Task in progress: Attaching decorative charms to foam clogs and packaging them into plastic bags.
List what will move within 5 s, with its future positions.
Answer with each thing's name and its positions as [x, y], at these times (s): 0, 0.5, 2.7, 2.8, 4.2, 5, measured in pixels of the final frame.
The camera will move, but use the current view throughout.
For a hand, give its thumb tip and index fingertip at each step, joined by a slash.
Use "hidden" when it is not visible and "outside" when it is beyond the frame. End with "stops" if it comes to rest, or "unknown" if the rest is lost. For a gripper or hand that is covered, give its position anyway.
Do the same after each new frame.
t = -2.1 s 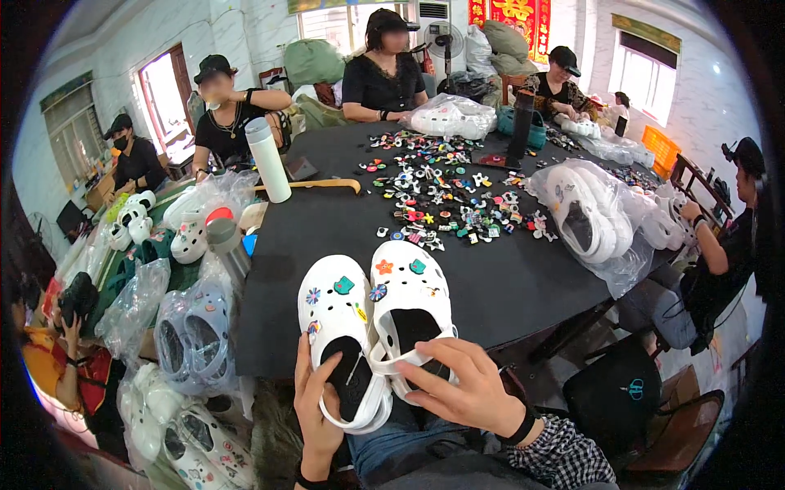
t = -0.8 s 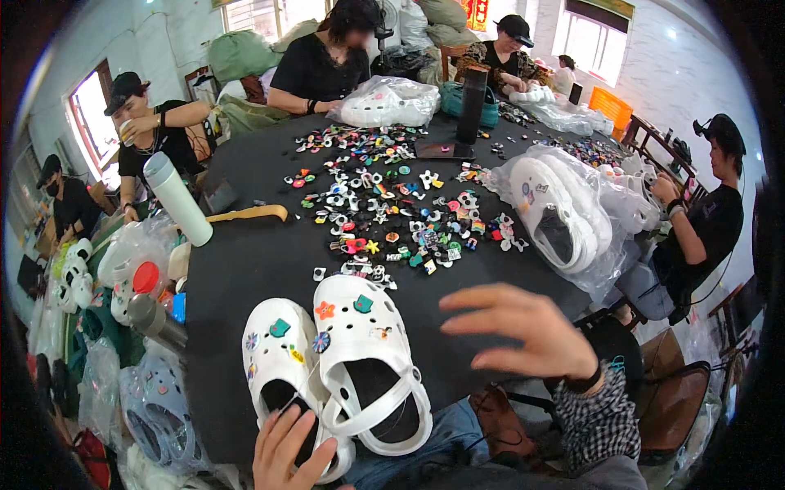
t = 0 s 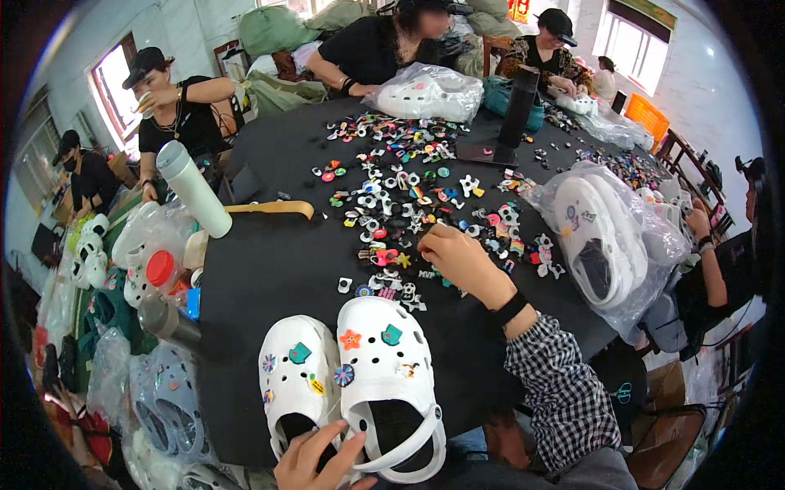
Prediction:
left hand: [370, 475]/[360, 437] [366, 480]/[341, 441] [364, 471]/[352, 442] [365, 471]/[352, 442] [356, 466]/[346, 440] [356, 469]/[346, 443]
right hand: [426, 253]/[425, 249] [429, 255]/[426, 247] [383, 262]/[387, 251] [385, 262]/[389, 250] [407, 294]/[401, 282] [385, 307]/[359, 299]

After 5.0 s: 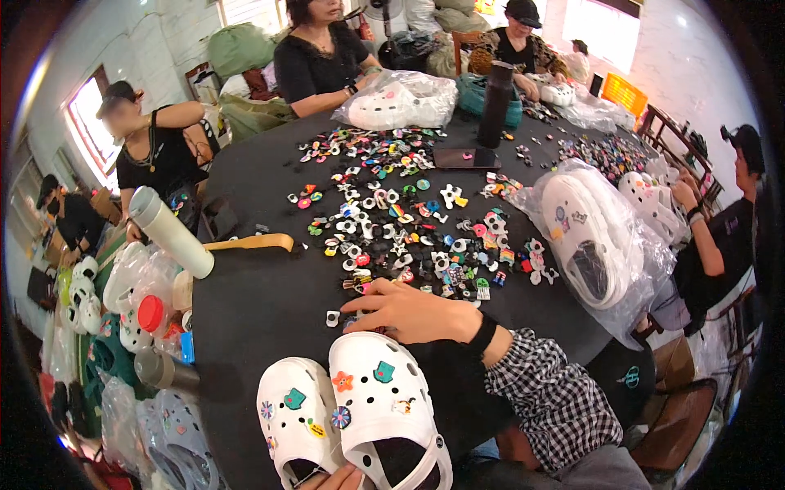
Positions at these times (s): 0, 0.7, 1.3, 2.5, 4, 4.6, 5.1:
right hand: [379, 333]/[352, 328] [375, 306]/[364, 285] [457, 276]/[460, 264] [434, 266]/[431, 257] [453, 260]/[452, 253] [446, 265]/[436, 263] [438, 264]/[431, 255]

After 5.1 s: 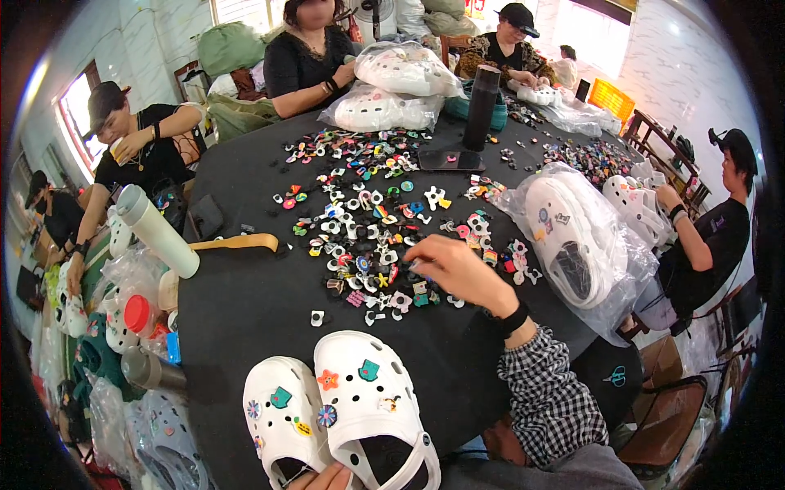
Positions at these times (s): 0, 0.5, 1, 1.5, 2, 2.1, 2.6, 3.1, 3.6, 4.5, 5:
round green charm: hidden hidden hidden hidden hidden hidden [400, 243] [384, 239] [377, 242] hidden hidden
right hand: [422, 263]/[416, 254] [424, 272]/[417, 263] [424, 234]/[414, 229] [410, 234]/[404, 223] [405, 236]/[397, 225] [408, 232]/[401, 222] [406, 253]/[395, 237] [392, 253]/[372, 240] [398, 241]/[378, 233] [389, 229]/[387, 227] [389, 238]/[385, 235]

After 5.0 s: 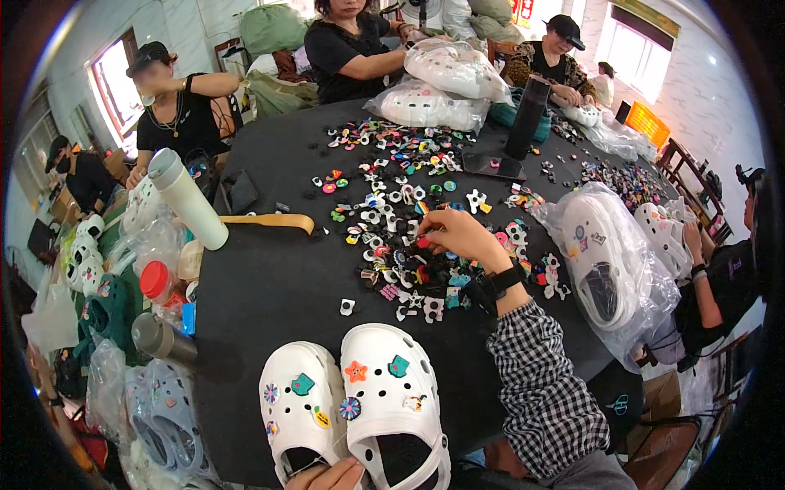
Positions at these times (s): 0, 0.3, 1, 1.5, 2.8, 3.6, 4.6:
right hand: [425, 236]/[422, 232] [431, 231]/[430, 228] [423, 248]/[423, 242] [425, 245]/[419, 243] [408, 254]/[413, 245] [400, 232]/[402, 229] [380, 253]/[381, 248]

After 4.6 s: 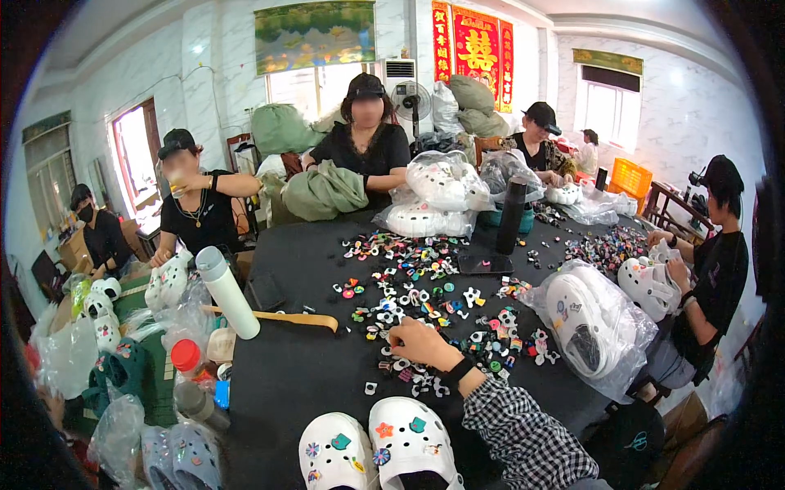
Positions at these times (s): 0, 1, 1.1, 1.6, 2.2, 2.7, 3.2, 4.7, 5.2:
right hand: [394, 348]/[395, 344] [391, 353]/[391, 348] [394, 344]/[395, 341] [439, 299]/[436, 299] [421, 318]/[417, 317] [423, 318]/[416, 319] [399, 338]/[392, 332] [395, 332]/[396, 333] [402, 340]/[392, 340]

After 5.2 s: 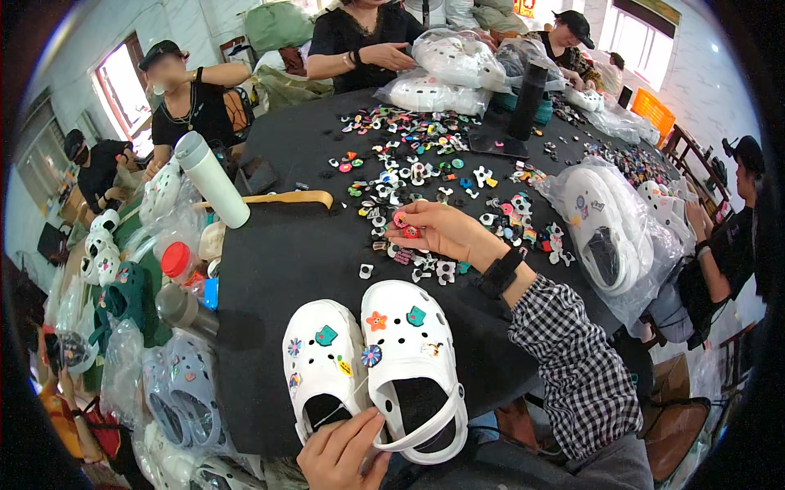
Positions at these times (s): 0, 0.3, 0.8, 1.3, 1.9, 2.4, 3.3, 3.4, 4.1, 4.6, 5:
white clog with rainbow charm: [326, 370] [330, 371] [327, 373] [321, 395] [327, 394] [316, 407] [357, 445] [357, 445] [381, 436] [366, 436] [381, 434]
white clog with orange star charm: [412, 369] [412, 369] [412, 369] [412, 369] [412, 369] [412, 369] [412, 369] [412, 369] [445, 378] [463, 369] [463, 369]
red charm: [411, 232] [394, 237] [366, 246] [350, 249] [325, 352] [337, 397] [398, 469] [398, 471] [413, 471] [425, 471] [418, 459]
round pink charm: [401, 219] [372, 230] hidden hidden [358, 254] stops
left hand: [385, 447]/[380, 419] [390, 449]/[385, 420] [399, 450]/[385, 422] [301, 464]/[309, 411] [321, 382]/[336, 359] [334, 428]/[347, 412] [359, 472]/[370, 442] [359, 472]/[369, 442] [382, 453]/[388, 431] [384, 466]/[380, 433] [407, 465]/[387, 435]
right hand: [406, 213]/[396, 215] [370, 230]/[368, 230] [369, 237]/[364, 234] [352, 260]/[341, 263] [322, 348]/[316, 340] [342, 397]/[330, 387] [406, 471]/[405, 471] [405, 473]/[406, 472] [440, 412]/[438, 409] [423, 473]/[425, 470] [423, 461]/[419, 458]

